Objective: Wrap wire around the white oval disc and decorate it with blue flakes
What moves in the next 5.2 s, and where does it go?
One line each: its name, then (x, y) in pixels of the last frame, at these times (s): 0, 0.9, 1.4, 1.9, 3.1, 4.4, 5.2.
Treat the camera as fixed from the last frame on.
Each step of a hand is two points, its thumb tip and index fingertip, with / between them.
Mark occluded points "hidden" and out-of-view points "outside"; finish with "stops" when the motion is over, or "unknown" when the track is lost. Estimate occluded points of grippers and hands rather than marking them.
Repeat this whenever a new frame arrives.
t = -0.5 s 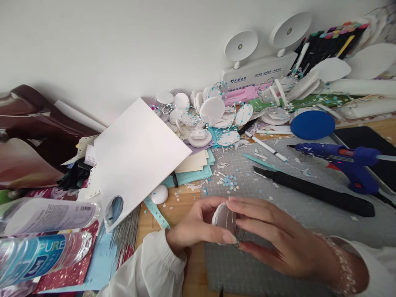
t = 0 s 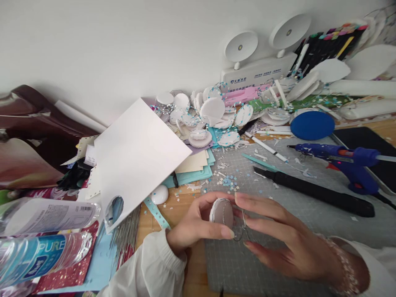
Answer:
white oval disc: (222, 215) (224, 215) (229, 205) (232, 213) (233, 221) (232, 202) (232, 197)
thin silver wire: (241, 224) (258, 238) (246, 219) (240, 219) (239, 221) (237, 213) (236, 212)
left hand: (233, 239)/(234, 200) (213, 227)/(231, 192) (212, 196)/(214, 187) (227, 209)/(223, 218) (225, 212)/(234, 212) (228, 218)/(237, 220) (229, 219)/(233, 231)
right hand: (251, 237)/(243, 226) (256, 198)/(249, 199) (246, 207)/(249, 211) (243, 213)/(242, 217) (241, 215)/(244, 224) (248, 212)/(243, 212) (257, 204)/(248, 197)

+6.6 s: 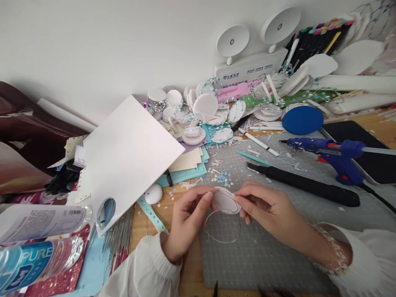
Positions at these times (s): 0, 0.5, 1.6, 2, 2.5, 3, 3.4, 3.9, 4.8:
white oval disc: (225, 200) (225, 202) (227, 210) (228, 214) (228, 223) (227, 222) (230, 211) (229, 211) (224, 210)
thin silver wire: (224, 214) (228, 222) (255, 200) (254, 200) (243, 212) (242, 209) (250, 196) (253, 194) (230, 215)
left hand: (212, 194)/(219, 195) (215, 199)/(220, 206) (232, 233)/(225, 189) (234, 236)/(227, 193) (225, 208)/(229, 207) (223, 204)/(226, 202) (215, 223)/(223, 184) (232, 234)/(225, 188) (232, 230)/(223, 189)
right hand: (234, 199)/(233, 207) (234, 201)/(235, 211) (237, 187)/(234, 195) (236, 199)/(234, 198) (235, 212)/(230, 212) (232, 207)/(229, 208) (237, 196)/(235, 195) (237, 198)/(235, 196) (251, 221)/(236, 223)

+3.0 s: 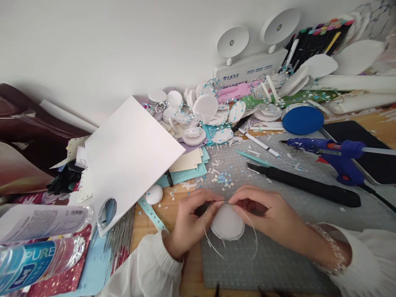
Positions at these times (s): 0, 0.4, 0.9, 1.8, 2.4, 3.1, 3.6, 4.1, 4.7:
white oval disc: (227, 222) (230, 211) (229, 211) (224, 210) (217, 224) (223, 242) (226, 214) (223, 216) (226, 219)
thin silver wire: (242, 210) (250, 197) (253, 194) (230, 216) (229, 236) (235, 253) (234, 228) (230, 228) (231, 226)
left hand: (223, 205)/(226, 202) (215, 223)/(223, 184) (232, 234)/(225, 188) (232, 230)/(223, 189) (216, 233)/(214, 181) (221, 253)/(220, 208) (232, 233)/(225, 192) (227, 234)/(226, 193) (226, 241)/(230, 194)
right hand: (233, 207)/(229, 208) (237, 196)/(235, 195) (237, 198)/(235, 196) (251, 221)/(235, 223) (259, 217)/(242, 224) (270, 254)/(247, 259) (242, 237)/(239, 235) (239, 227)/(236, 234) (240, 224)/(236, 230)

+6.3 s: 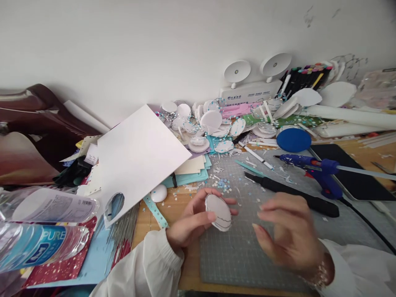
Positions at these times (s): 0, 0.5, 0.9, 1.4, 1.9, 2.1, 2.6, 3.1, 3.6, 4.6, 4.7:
white oval disc: (218, 212) (221, 213) (227, 220) (225, 219) (227, 223) (227, 224) (221, 219) (222, 226) (222, 224) (225, 224) (222, 220)
thin silver wire: (225, 219) (226, 221) (240, 221) (240, 208) (243, 208) (243, 209) (239, 214) (236, 225) (236, 223) (230, 224) (226, 224)
left hand: (217, 216)/(220, 197) (220, 225)/(223, 195) (222, 233)/(230, 201) (219, 237)/(225, 197) (220, 229)/(227, 201) (220, 230)/(229, 202) (215, 233)/(223, 197) (213, 214)/(224, 205) (214, 211)/(225, 203) (216, 227)/(222, 226) (213, 227)/(218, 224)
right hand: (254, 221)/(254, 217) (243, 227)/(228, 224) (250, 230)/(230, 237) (250, 228)/(235, 232) (251, 234)/(232, 239) (251, 235)/(232, 240) (253, 225)/(235, 235) (250, 231)/(231, 240) (249, 228)/(232, 240) (245, 219)/(236, 217) (256, 193)/(248, 191)

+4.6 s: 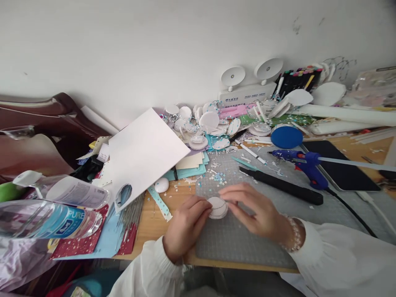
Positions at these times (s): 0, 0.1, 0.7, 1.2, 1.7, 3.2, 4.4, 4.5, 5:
white oval disc: (217, 208) (214, 205) (207, 202) (206, 199) (208, 199) (202, 199) (202, 199) (202, 199) (206, 202)
thin silver wire: (220, 206) (218, 207) (209, 205) (208, 203) (210, 202) (204, 202) (204, 202) (204, 202) (208, 205)
teal tweezers: (246, 164) (246, 164) (246, 164) (236, 158) hidden (231, 152) (247, 164) stops
left hand: (210, 210)/(215, 210) (207, 210)/(212, 208) (207, 215)/(205, 208) (189, 201)/(197, 196) (213, 202)/(209, 183) (211, 216)/(210, 182) (198, 202)/(194, 183) (212, 212)/(204, 182) (209, 217)/(207, 185)
right hand: (232, 200)/(224, 199) (243, 180)/(236, 178) (236, 158)/(238, 153) (238, 153)/(238, 155) (230, 158)/(232, 152) (229, 156)/(229, 154) (247, 161)/(247, 164) (244, 164)/(245, 164) (239, 170)/(245, 167)

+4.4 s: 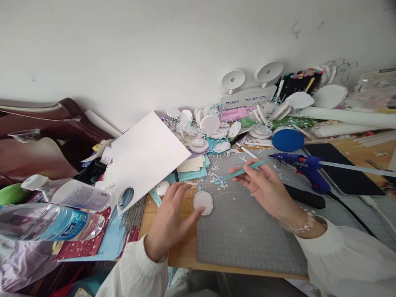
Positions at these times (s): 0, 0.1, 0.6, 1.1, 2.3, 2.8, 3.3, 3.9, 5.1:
white oval disc: (204, 203) (204, 203) (207, 207) (196, 207) (199, 184) (198, 183) (198, 183) (199, 184) (205, 195)
thin silver wire: (205, 206) (205, 206) (209, 209) (199, 209) (201, 186) (199, 185) (199, 185) (200, 186) (207, 199)
teal tweezers: (246, 169) (246, 168) (246, 170) (249, 173) (235, 190) (234, 193) (236, 189) (234, 188) (248, 182)
left hand: (199, 206)/(195, 187) (213, 216)/(205, 185) (210, 221)/(207, 190) (201, 221)/(196, 192) (203, 192)/(197, 173) (202, 191)/(196, 173) (202, 190)/(196, 172) (202, 191)/(196, 173) (215, 217)/(214, 183)
right hand: (247, 166)/(247, 168) (244, 168)/(246, 168) (240, 174)/(245, 171) (240, 176)/(247, 170) (226, 191)/(226, 191) (224, 193)/(224, 192) (226, 191)/(228, 189) (226, 190)/(227, 189) (237, 185)/(245, 183)

